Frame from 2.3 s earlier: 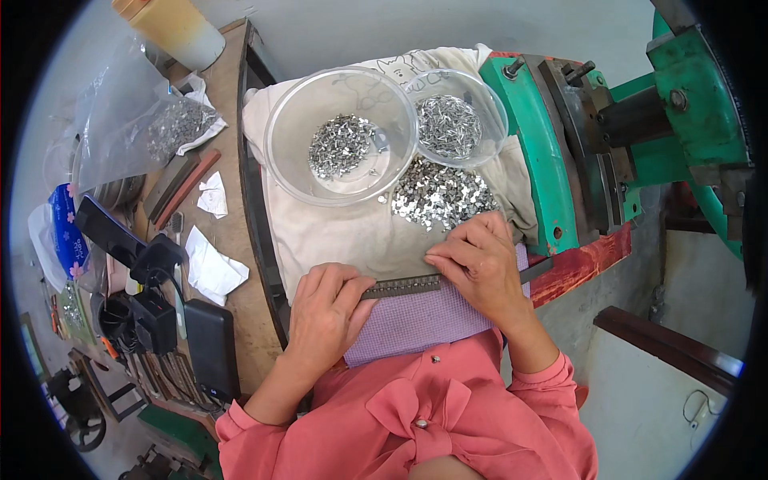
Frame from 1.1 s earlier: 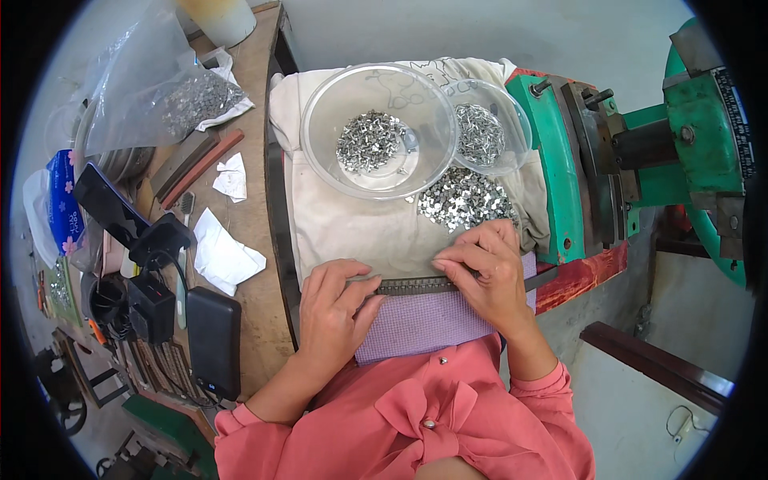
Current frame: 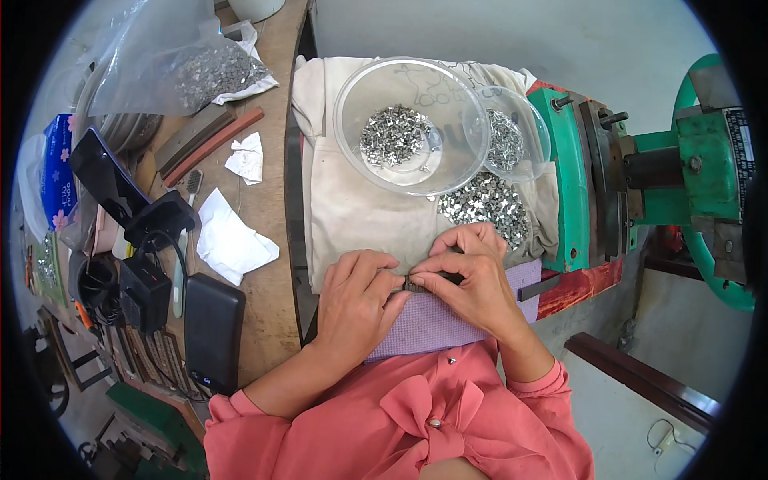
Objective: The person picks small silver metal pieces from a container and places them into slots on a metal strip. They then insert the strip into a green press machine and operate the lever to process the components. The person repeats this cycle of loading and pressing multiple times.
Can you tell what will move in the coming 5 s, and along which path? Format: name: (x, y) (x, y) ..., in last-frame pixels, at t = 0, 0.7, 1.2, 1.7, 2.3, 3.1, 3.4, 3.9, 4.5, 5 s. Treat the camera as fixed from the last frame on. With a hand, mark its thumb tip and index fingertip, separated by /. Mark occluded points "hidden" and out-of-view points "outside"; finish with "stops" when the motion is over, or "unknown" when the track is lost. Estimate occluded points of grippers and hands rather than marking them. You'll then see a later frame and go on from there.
slotted metal strip: (422, 282) (424, 283) (425, 284) (426, 284) (427, 285) (434, 285) stops
right hand: (417, 282)/(420, 272) (419, 283)/(424, 272) (422, 283)/(427, 273) (426, 284)/(431, 273) (430, 285)/(436, 275) (439, 285)/(447, 274) (444, 287)/(451, 274) (453, 286)/(461, 274) (456, 286)/(463, 274) (468, 286)/(473, 277)

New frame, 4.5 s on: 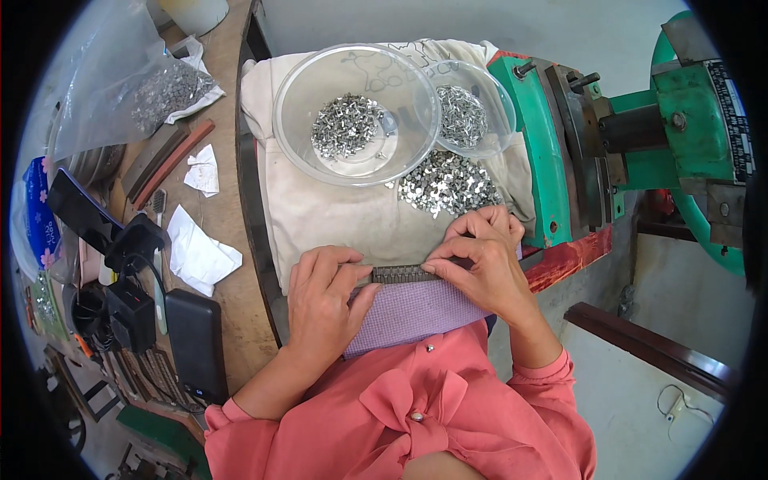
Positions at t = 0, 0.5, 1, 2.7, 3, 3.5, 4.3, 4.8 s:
slotted metal strip: (410, 274) (411, 273) (411, 274) (394, 269) (395, 268) (410, 275) stops
right hand: (431, 272)/(437, 260) (443, 272)/(448, 261) (446, 269)/(449, 260) (384, 270)/(388, 261) (387, 269)/(391, 260) (451, 267)/(455, 261) (451, 277)/(455, 273) (452, 271)/(451, 264)

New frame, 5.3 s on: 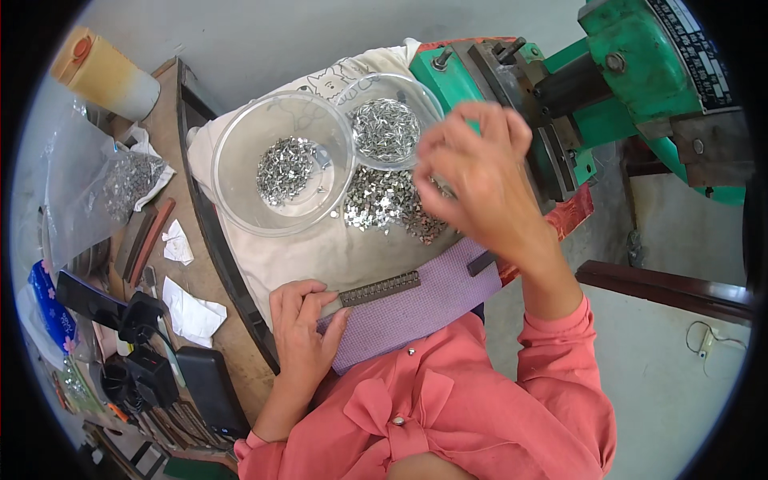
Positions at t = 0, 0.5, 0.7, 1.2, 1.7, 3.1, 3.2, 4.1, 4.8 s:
slotted metal strip: (379, 289) (383, 294) (383, 296) (385, 293) (383, 292) (378, 299) (381, 309) (564, 207) hidden
flat dark metal bar: (486, 259) (490, 258) (491, 258) (498, 257) (495, 258) (379, 291) (384, 304) (567, 204) (548, 156)
left hand: (341, 315)/(330, 296) (345, 320)/(336, 309) (345, 320)/(337, 312) (347, 318)/(338, 308) (344, 317)/(336, 306) (344, 316)/(335, 307) (345, 325)/(341, 310) (552, 180)/(558, 174) (517, 190)/(550, 166)
right hand: (428, 177)/(432, 171) (471, 269)/(479, 265) (496, 268)/(506, 254) (498, 273)/(504, 246) (497, 271)/(501, 252) (413, 297)/(416, 275) (410, 302)/(411, 282) (563, 234)/(576, 227) (559, 179)/(559, 161)

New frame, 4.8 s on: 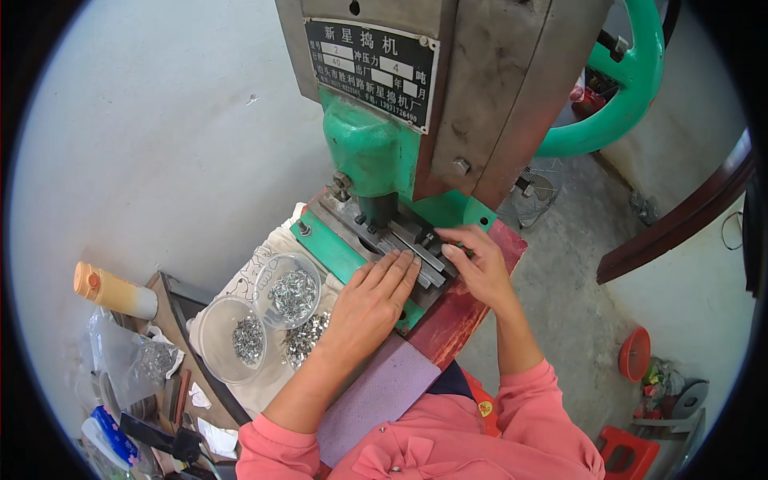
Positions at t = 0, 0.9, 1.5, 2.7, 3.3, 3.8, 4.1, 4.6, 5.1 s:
flat dark metal bar: (416, 248) (412, 251) (409, 259) (390, 239) (393, 241) (392, 239) (389, 240) (393, 242) (411, 256)
green press handwheel: (596, 68) (596, 68) hidden hidden hidden hidden hidden hidden (609, 54)
steel sliding press fixture: (415, 257) (417, 256) (411, 260) (398, 242) (399, 243) (397, 242) (395, 243) (398, 245) (412, 258)
left hand: (397, 295)/(416, 259) (408, 302)/(420, 263) (427, 299)/(381, 244) (410, 252)/(361, 211) (411, 255)/(362, 211) (412, 255)/(361, 212) (410, 256)/(360, 213) (411, 256)/(362, 213) (425, 291)/(378, 244)
right hand: (445, 257)/(441, 240) (432, 233)/(432, 235) (649, 149)/(658, 134) (675, 34)/(657, 32) (678, 57)/(658, 54) unknown

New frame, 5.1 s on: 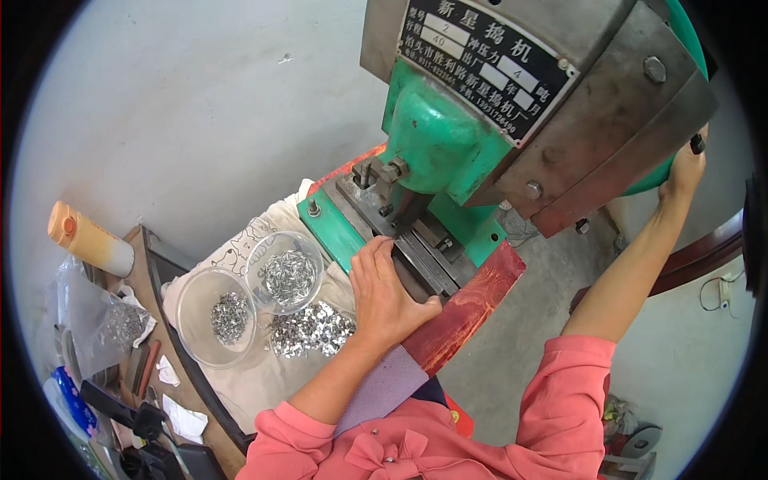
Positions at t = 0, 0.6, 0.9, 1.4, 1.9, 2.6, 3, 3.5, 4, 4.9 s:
slotted metal strip: hidden hidden hidden hidden hidden (435, 363) (337, 393) (311, 398) stops
flat dark metal bar: (424, 259) (429, 254) (429, 254) (429, 254) (432, 266) (440, 359) (337, 389) (305, 394) (346, 403) (338, 407)
green press handwheel: (666, 126) (660, 143) stops
left hand: (426, 295)/(390, 240) (416, 306)/(379, 245) (411, 306)/(380, 249) (406, 309)/(379, 255) (405, 334)/(384, 284) (387, 377)/(374, 333) (316, 401)/(319, 383) (298, 400)/(305, 390) (300, 404)/(306, 391) (305, 412)/(301, 391)
right hand: (699, 109)/(678, 112) (528, 213)/(535, 208) (440, 237)/(446, 249) (451, 243)/(453, 248) (439, 303)/(460, 295) (448, 375)/(449, 369) (357, 393)/(358, 383) (335, 401)/(322, 386) (375, 401)/(365, 390) (345, 391)/(346, 386)

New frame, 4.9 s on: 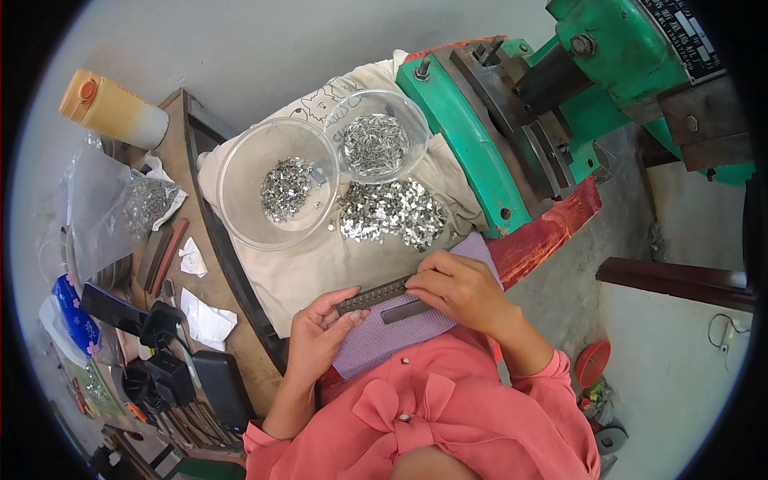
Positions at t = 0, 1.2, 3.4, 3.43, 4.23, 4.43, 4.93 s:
slotted metal strip: (374, 295) (373, 292) (316, 133) (316, 136) (386, 246) (380, 277) (382, 278)
large white tissue: (206, 322) (206, 322) (259, 368) (259, 377) (240, 333) (237, 325) (230, 308)
left hand: (356, 314)/(355, 288) (349, 307)/(350, 284) (260, 384)/(239, 376) (262, 397)/(241, 384) outside/(343, 438) (318, 477)/(335, 420) (214, 328)/(196, 282)
right hand: (414, 293)/(417, 286) (415, 294)/(407, 251) (307, 156)/(321, 130) (310, 158)/(323, 132) (383, 265)/(379, 232) (380, 295)/(372, 267) (381, 290)/(386, 270)

